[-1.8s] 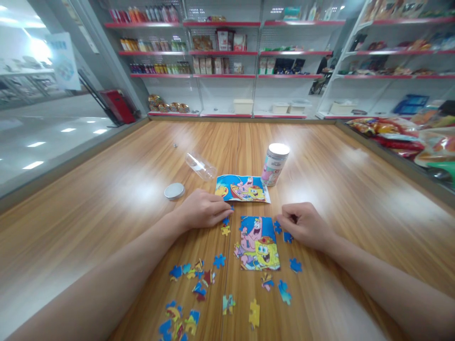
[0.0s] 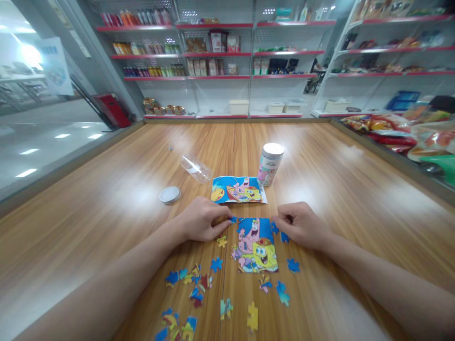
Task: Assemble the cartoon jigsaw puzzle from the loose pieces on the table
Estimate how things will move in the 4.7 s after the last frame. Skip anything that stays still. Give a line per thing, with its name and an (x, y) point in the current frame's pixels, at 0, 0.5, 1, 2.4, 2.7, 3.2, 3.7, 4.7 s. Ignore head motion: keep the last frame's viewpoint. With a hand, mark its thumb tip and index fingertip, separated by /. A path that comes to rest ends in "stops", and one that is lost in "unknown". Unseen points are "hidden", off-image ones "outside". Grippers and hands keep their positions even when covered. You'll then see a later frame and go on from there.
left hand: (229, 223)/(232, 220) (230, 224)/(234, 220) (228, 226)/(229, 224) (231, 226)/(230, 219) (216, 204)/(211, 205) (208, 215)/(209, 215) (228, 223)/(228, 220) (232, 223)/(233, 218)
right hand: (277, 220)/(294, 225) (277, 220)/(294, 225) (278, 221)/(295, 225) (276, 219)/(294, 225) (276, 219)/(294, 225) (275, 220)/(293, 225) (275, 220)/(294, 225) (268, 228)/(260, 225)

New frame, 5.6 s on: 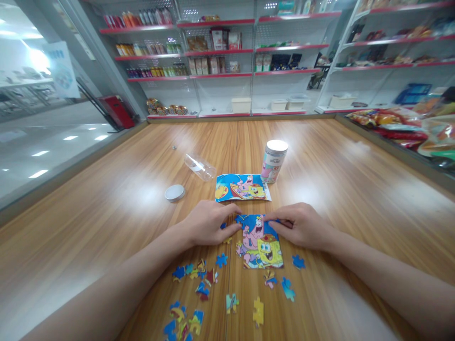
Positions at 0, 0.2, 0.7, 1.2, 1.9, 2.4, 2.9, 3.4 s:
small blue jigsaw piece: (239, 219) (239, 219) (240, 219) (241, 219) (231, 221) (229, 219) (222, 212) (224, 211)
left hand: (239, 226)/(240, 214) (239, 226)/(240, 215) (239, 225)/(240, 214) (239, 222)/(239, 215) (229, 215)/(226, 216) (228, 224)/(235, 221) (219, 209)/(222, 210) (188, 182)/(188, 183)
right hand: (274, 224)/(264, 221) (271, 227)/(265, 218) (259, 242)/(253, 217) (256, 243)/(249, 222) (284, 202)/(285, 201) (290, 234)/(294, 222) (290, 212)/(308, 206) (303, 184)/(329, 185)

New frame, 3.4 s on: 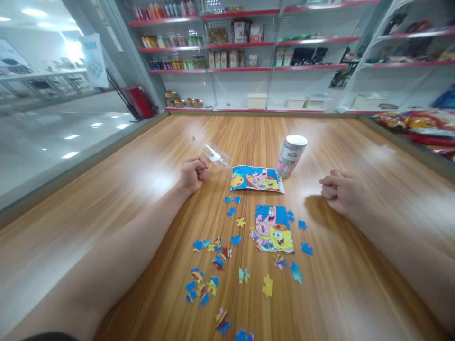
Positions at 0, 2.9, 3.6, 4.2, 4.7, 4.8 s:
pink, blue and orange jigsaw piece: (280, 261) (280, 261) (280, 261) (276, 261) (267, 225) (264, 226)
left hand: (207, 170)/(207, 170) (220, 193)/(219, 197) (219, 193)/(219, 198) (254, 240)/(271, 230) (254, 237)/(269, 226) (254, 237)/(267, 224)
right hand: (318, 181)/(345, 185) (306, 191)/(323, 192) (288, 241)/(297, 241) (288, 266)/(280, 260) (275, 229)/(272, 224) (271, 232)/(271, 227)

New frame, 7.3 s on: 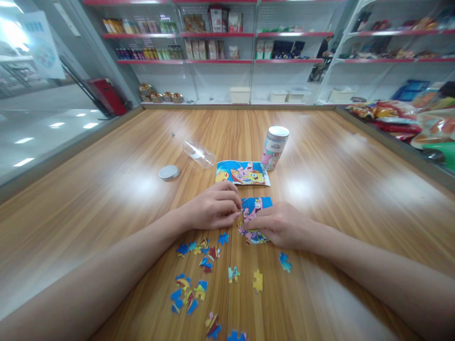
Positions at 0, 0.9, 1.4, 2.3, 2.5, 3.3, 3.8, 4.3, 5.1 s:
red, yellow and white jigsaw piece: (214, 252) (214, 252) (214, 252) (214, 252) (214, 252) (214, 252) (214, 252) (214, 252) (227, 253)
left hand: (238, 215)/(239, 219) (237, 221)/(240, 219) (237, 222)/(237, 217) (238, 220)/(239, 215) (239, 221)/(241, 217) (233, 220)/(239, 224) (229, 220)/(242, 219) (214, 184)/(213, 188) (222, 255)/(222, 255)
right hand: (257, 226)/(244, 230) (257, 228)/(243, 231) (258, 226)/(244, 230) (257, 226)/(243, 230) (258, 226)/(244, 230) (255, 224)/(246, 219) (257, 226)/(247, 223) (271, 187)/(262, 183) (275, 196)/(265, 194)

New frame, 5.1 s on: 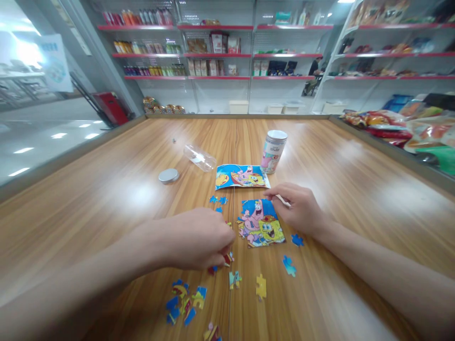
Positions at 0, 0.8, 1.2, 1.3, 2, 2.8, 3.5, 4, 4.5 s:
red, yellow and white jigsaw piece: (227, 258) (237, 261) (243, 253) (244, 250) (244, 241) stops
left hand: (222, 260)/(222, 260) (233, 264)/(234, 258) (241, 257)/(239, 247) (242, 255)/(240, 243) (242, 249)/(246, 240) (244, 250)/(246, 242) (240, 235)/(242, 239) (236, 236)/(236, 241) (238, 237)/(238, 241)
right hand: (275, 198)/(265, 197) (274, 200)/(264, 200) (272, 201)/(262, 202) (272, 202)/(262, 202) (270, 203)/(261, 204) (271, 204)/(260, 204) (268, 209)/(259, 209) (258, 240)/(245, 222) (256, 239)/(250, 238)

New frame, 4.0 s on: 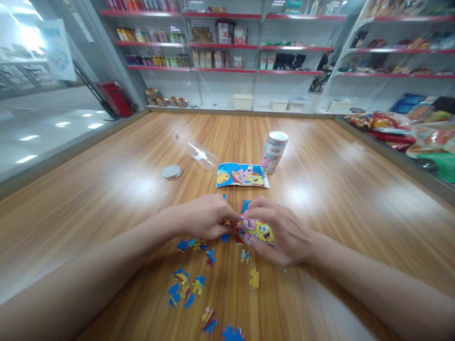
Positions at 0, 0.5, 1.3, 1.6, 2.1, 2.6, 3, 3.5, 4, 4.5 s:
left hand: (234, 232)/(234, 236) (236, 232)/(236, 236) (259, 237)/(235, 229) (253, 228)/(236, 227) (252, 238)/(260, 189) (258, 245)/(273, 226) (252, 243)/(272, 238) (252, 277)/(259, 245) (248, 236)/(256, 228) (245, 230)/(254, 225)
right hand: (255, 237)/(243, 220) (253, 236)/(247, 235) (241, 253)/(257, 246) (239, 246)/(255, 239) (240, 247)/(253, 241) (239, 261)/(248, 248) (249, 257)/(262, 247) (247, 251)/(263, 254) (249, 234)/(257, 240) (247, 231)/(259, 235)

